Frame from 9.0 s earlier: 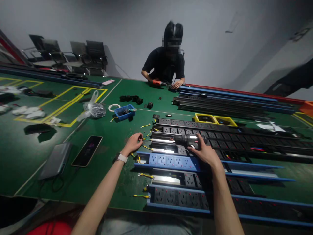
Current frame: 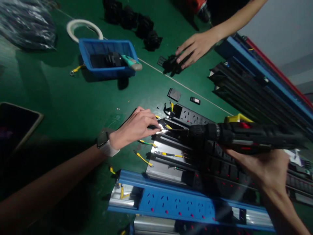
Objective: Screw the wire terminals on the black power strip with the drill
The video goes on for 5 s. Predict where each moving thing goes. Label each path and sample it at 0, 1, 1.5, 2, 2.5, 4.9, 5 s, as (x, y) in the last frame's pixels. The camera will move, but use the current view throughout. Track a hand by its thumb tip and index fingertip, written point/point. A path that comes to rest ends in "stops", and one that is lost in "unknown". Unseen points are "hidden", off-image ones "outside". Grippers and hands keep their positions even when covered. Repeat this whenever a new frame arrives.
black cordless drill: (245, 137) (251, 123) (236, 121) (234, 125) (222, 136) (231, 127) (228, 128)
right hand: (224, 145)/(240, 131) (230, 129)/(278, 133) (256, 127)/(260, 119) (234, 137)/(249, 117) (235, 159)/(238, 131) (240, 153)/(249, 133) (232, 150)/(249, 128)

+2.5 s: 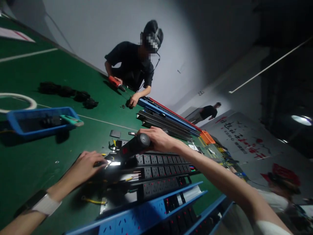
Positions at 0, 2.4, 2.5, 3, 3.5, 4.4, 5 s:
black cordless drill: (134, 146) (138, 141) (139, 142) (135, 139) (136, 139) (138, 139) (135, 147)
right hand: (140, 153)/(138, 141) (142, 150)/(146, 141) (142, 151)/(146, 139) (142, 149)/(145, 136) (139, 148)/(145, 136) (139, 151)/(145, 145) (140, 150)/(141, 134)

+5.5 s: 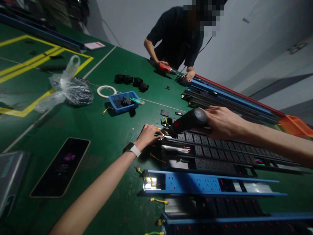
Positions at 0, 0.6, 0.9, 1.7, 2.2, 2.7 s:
black cordless drill: (189, 121) (196, 117) (198, 121) (199, 124) (196, 121) (194, 119)
right hand: (195, 127)/(196, 118) (196, 127)/(208, 113) (200, 134)/(204, 122) (201, 133)/(208, 130) (200, 133)/(206, 129) (200, 130)/(203, 123)

